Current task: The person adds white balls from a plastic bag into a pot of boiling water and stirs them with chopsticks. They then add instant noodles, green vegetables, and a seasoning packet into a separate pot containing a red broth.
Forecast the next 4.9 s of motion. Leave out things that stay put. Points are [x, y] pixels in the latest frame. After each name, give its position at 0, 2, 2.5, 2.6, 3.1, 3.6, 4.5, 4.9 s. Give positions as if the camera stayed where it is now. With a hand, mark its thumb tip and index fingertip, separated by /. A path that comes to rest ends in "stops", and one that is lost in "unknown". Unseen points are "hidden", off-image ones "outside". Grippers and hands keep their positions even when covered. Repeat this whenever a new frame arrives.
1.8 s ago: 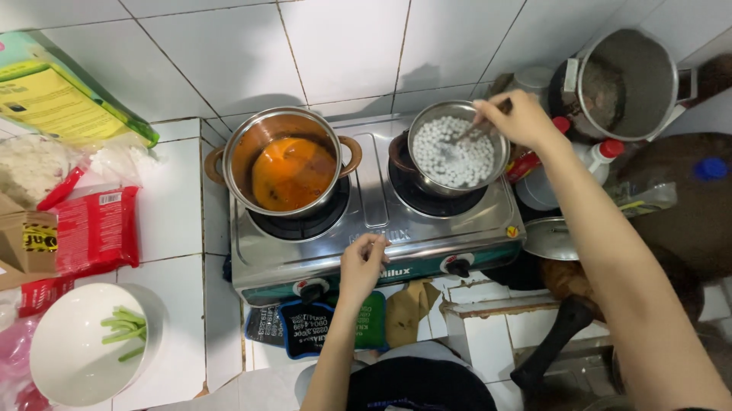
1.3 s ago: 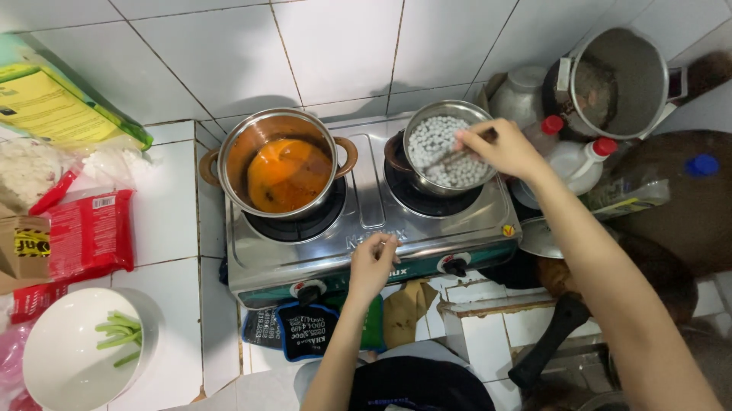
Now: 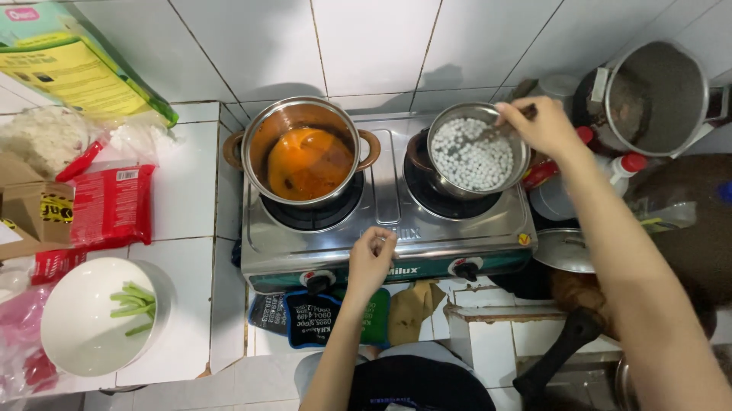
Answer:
pair of brown wooden chopsticks: [492, 131] [509, 152] [472, 128] [478, 116] [506, 176] [494, 120] [480, 133] [511, 180]
right hand: [498, 108]/[499, 122] [514, 130]/[512, 146] [478, 104]/[474, 125] [484, 91]/[483, 108] [513, 157]/[508, 167] [499, 95]/[495, 112] [486, 115]/[487, 124] [520, 159]/[515, 169]

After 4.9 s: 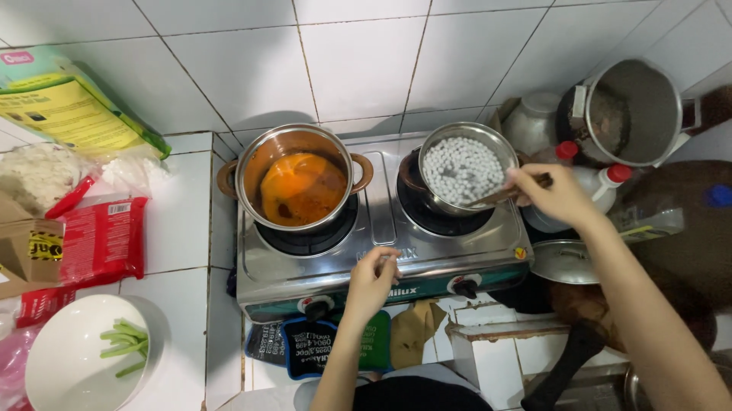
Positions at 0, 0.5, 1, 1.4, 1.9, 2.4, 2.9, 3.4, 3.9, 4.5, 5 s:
pair of brown wooden chopsticks: [506, 193] [469, 141] [492, 184] [476, 138] [494, 182] [474, 151] [477, 187] [488, 146] [479, 191] [505, 160] [460, 171]
left hand: [395, 257]/[400, 254] [398, 263]/[404, 262] [398, 261]/[402, 260] [390, 262]/[395, 259] [396, 261]/[401, 259] [391, 263]/[396, 261] [387, 263]/[392, 261] [384, 267]/[389, 265] [372, 263]/[375, 261] [374, 266]/[378, 265] [375, 265]/[380, 265]
right hand: [513, 173]/[508, 182] [470, 122]/[473, 132] [496, 166]/[496, 177] [476, 116]/[477, 130] [494, 161]/[493, 175] [476, 134]/[477, 142] [479, 163]/[478, 176] [494, 121]/[491, 137] [484, 168]/[482, 180] [515, 134]/[511, 148] [468, 145]/[465, 159]

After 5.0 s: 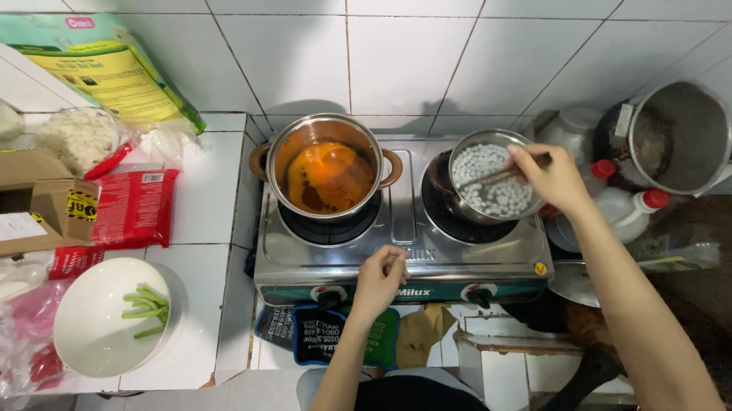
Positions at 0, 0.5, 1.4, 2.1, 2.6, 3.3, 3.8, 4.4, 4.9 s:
pair of brown wooden chopsticks: [501, 175] [548, 178] [556, 173] [521, 149] [523, 192] [541, 165] [504, 175] [537, 183] [513, 157]
right hand: [514, 149]/[508, 163] [558, 152]/[552, 168] [564, 145]/[558, 161] [528, 124]/[526, 139] [529, 170]/[529, 182] [550, 140]/[543, 155] [510, 150]/[508, 166] [547, 168]/[543, 175] [521, 130]/[516, 149]

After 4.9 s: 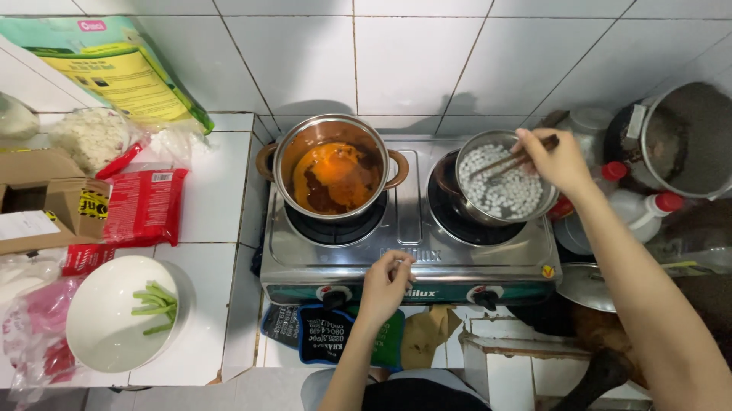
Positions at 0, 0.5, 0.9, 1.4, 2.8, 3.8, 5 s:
pair of brown wooden chopsticks: [512, 159] [538, 187] [511, 168] [535, 191] [514, 157] [522, 151] [542, 182]
right hand: [519, 131]/[515, 150] [548, 169]/[544, 177] [517, 146]/[513, 162] [544, 176]/[541, 185] [523, 132]/[518, 148] [531, 128]/[525, 145] [549, 160]/[546, 172]

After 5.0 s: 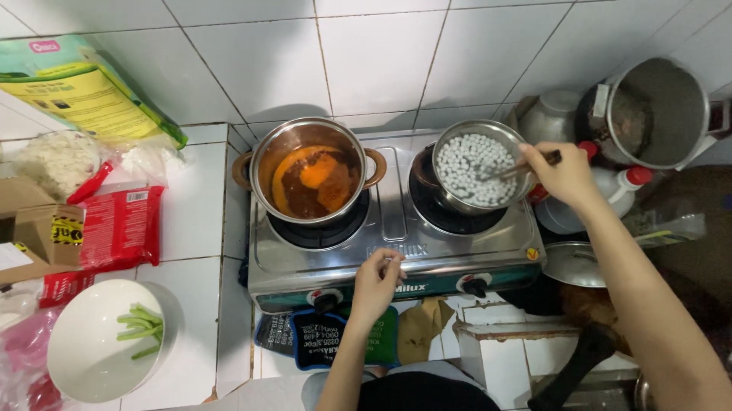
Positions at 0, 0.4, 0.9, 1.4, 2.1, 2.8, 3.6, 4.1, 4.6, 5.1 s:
pair of brown wooden chopsticks: [518, 170] [492, 161] [529, 174] [496, 150] [509, 183] [534, 176] [529, 172] [555, 183] [509, 199] [126, 323]
left hand: [399, 259]/[402, 259] [401, 259]/[405, 258] [402, 259]/[405, 259] [401, 258]/[405, 258] [408, 259]/[411, 260] [401, 262]/[405, 262] [401, 261]/[406, 261] [406, 265]/[409, 265] [356, 279]/[360, 278] [66, 354]/[81, 350]
right hand: [523, 148]/[521, 159] [495, 139]/[491, 154] [533, 148]/[530, 164] [500, 126]/[500, 141] [513, 158]/[509, 175] [535, 152]/[532, 167] [532, 152]/[530, 165] [583, 169]/[572, 179] [560, 200]/[534, 214] [115, 378]/[104, 362]

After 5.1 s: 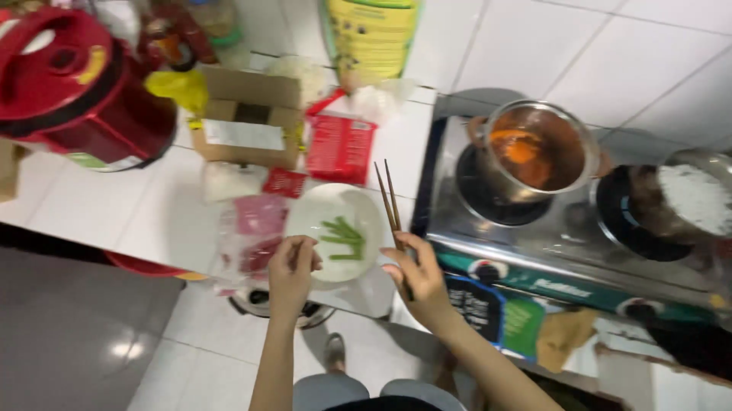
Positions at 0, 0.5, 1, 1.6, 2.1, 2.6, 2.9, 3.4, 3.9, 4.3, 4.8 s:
pair of brown wooden chopsticks: [393, 226] [327, 232] [327, 242] stops
red instant noodle packet: [340, 148] [340, 148] [340, 148] [309, 150] [278, 114] [341, 163] [389, 248] [413, 313] [421, 286] [444, 256] [463, 212]
left hand: [309, 243]/[316, 245] [217, 255]/[222, 256] [310, 170]/[302, 158] [297, 159]/[294, 157] [265, 140]/[259, 137] [296, 207]/[286, 204] [325, 288]/[313, 278] [346, 252]/[397, 264] [380, 256]/[406, 248] [401, 241]/[420, 228] [432, 207]/[431, 190]
right hand: [385, 268]/[386, 251] [294, 285]/[304, 248] [306, 309]/[301, 259] [348, 276]/[347, 230] [364, 247]/[360, 209] [388, 194]/[389, 173] [430, 238]/[425, 229] [443, 285]/[435, 258] [458, 289]/[456, 274] [472, 255]/[499, 237] [509, 198]/[520, 185]

